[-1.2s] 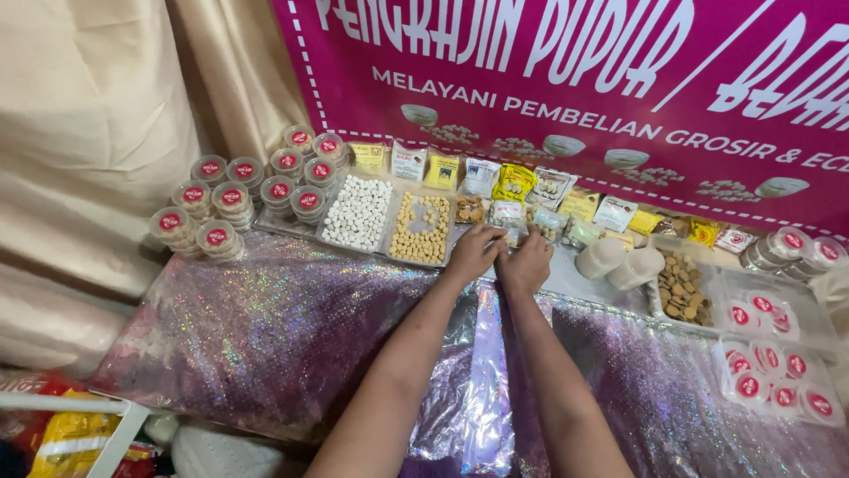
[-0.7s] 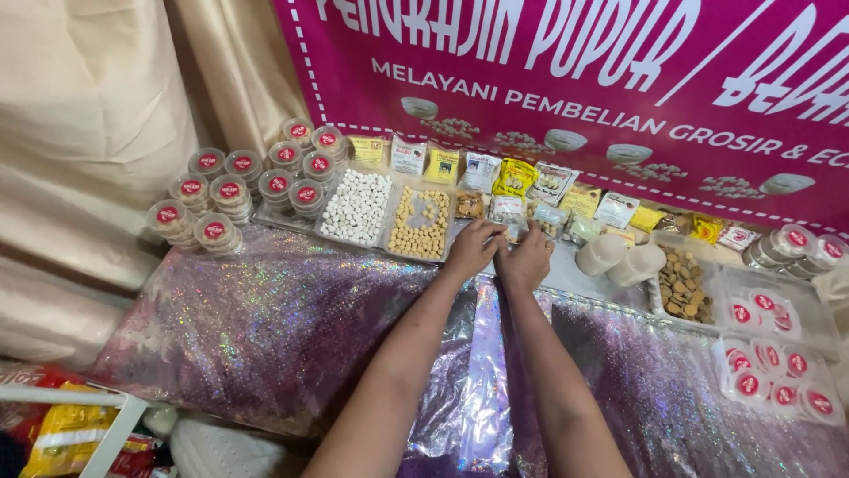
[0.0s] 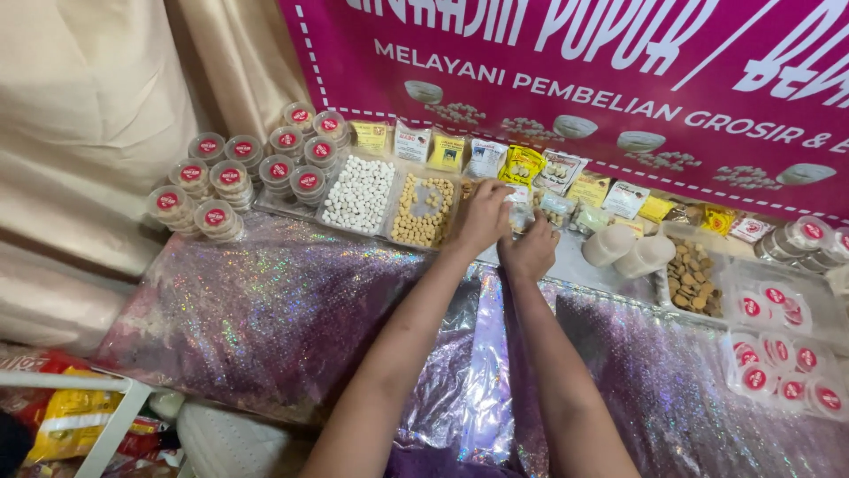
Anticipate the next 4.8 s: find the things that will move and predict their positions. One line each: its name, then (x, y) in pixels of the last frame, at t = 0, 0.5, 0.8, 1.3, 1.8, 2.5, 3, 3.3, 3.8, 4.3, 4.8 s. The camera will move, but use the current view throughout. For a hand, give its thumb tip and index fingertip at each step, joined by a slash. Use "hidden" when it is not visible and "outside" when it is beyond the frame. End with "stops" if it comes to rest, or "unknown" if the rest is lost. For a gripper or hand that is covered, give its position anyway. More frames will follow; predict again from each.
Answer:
left hand: (510, 204)/(515, 191) (438, 214)/(440, 208) (439, 215)/(438, 209) (442, 207)/(439, 201) (519, 225)/(510, 219) (516, 211)/(510, 214) (517, 214)/(513, 223) (519, 216)/(515, 217) (516, 214)/(511, 216) (503, 208)/(499, 211) (504, 208)/(499, 209)

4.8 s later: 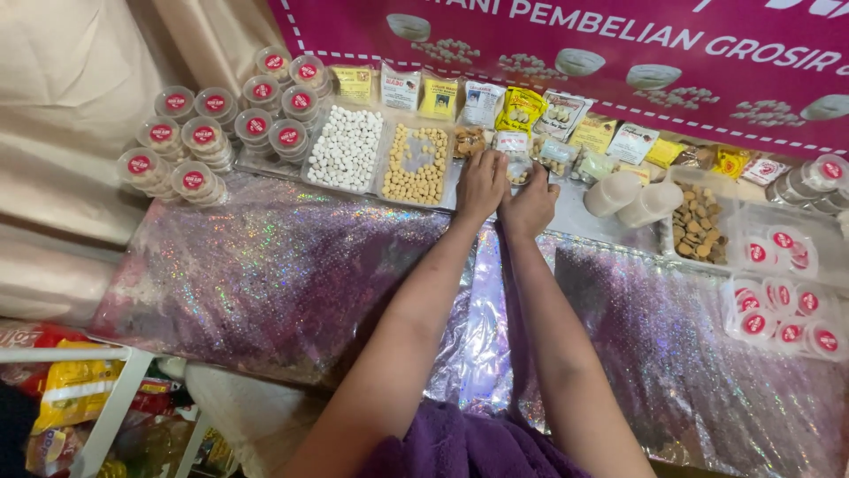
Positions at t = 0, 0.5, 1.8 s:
left hand: (507, 157)/(502, 159) (507, 159)/(502, 160) (444, 155)/(443, 151)

